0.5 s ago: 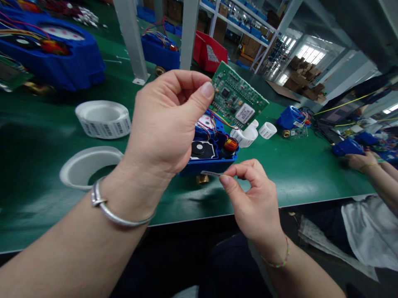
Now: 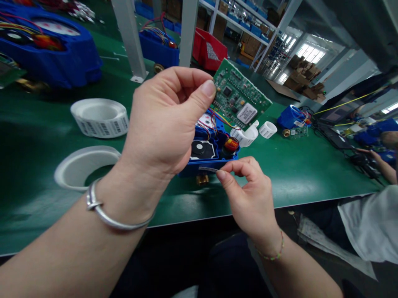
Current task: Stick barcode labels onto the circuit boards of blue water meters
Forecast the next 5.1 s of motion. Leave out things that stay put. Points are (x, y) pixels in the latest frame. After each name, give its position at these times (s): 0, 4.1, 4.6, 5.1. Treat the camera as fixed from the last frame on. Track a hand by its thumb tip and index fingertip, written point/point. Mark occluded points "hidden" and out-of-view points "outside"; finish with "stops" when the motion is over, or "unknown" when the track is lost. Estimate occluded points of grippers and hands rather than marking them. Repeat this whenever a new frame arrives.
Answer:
blue water meter: hidden outside outside (166, 165)
green circuit board: (239, 96) (322, 142) stops
roll of barcode labels: (99, 118) (99, 118) (119, 106) (160, 84)
roll of barcode labels: (87, 168) (197, 116) (206, 118) (209, 113)
right hand: (221, 170)/(220, 177) (188, 130)/(190, 119) (112, 123)/(116, 114) (209, 115)/(208, 109)

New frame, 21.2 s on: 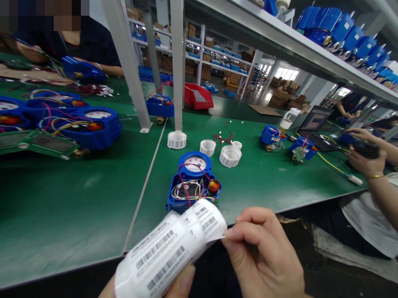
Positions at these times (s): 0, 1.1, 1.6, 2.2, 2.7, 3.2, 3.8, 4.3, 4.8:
green circuit board: (211, 201) (211, 201) (196, 217) (191, 216) (192, 207) (213, 179) (220, 172) (224, 173) (227, 174)
roll of barcode labels: hidden hidden (124, 203) (135, 146) (159, 154) stops
white barcode label: (216, 235) (272, 202) (239, 215) (241, 215) (245, 198) (234, 157) (240, 186) (247, 217) (225, 203)
right hand: (228, 235)/(225, 239) (239, 234)/(265, 210) (215, 226)/(226, 209) (214, 228)/(234, 213) (212, 235)/(243, 198) (229, 190)/(236, 167) (236, 182)/(234, 163) (256, 211)/(261, 220) (229, 199)/(244, 205)

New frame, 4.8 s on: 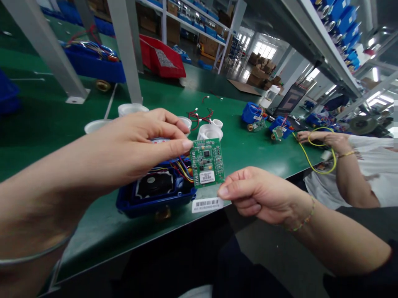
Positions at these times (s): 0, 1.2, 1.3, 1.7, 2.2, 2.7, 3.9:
green circuit board: (207, 162) (206, 162) (206, 162) (203, 151) (199, 147) (199, 150) (198, 150)
white barcode label: (207, 204) (205, 201) (206, 201) (204, 215) (168, 221) (163, 216) (160, 213)
left hand: (191, 144)/(187, 153) (192, 146)/(188, 155) (192, 146)/(189, 153) (181, 141)/(178, 155) (176, 139)/(179, 151) stops
right hand: (213, 199)/(232, 200) (209, 201)/(238, 193) (209, 202)/(238, 194) (208, 211)/(220, 219) (186, 220)/(183, 226) (179, 216)/(178, 220) (177, 214)/(177, 220)

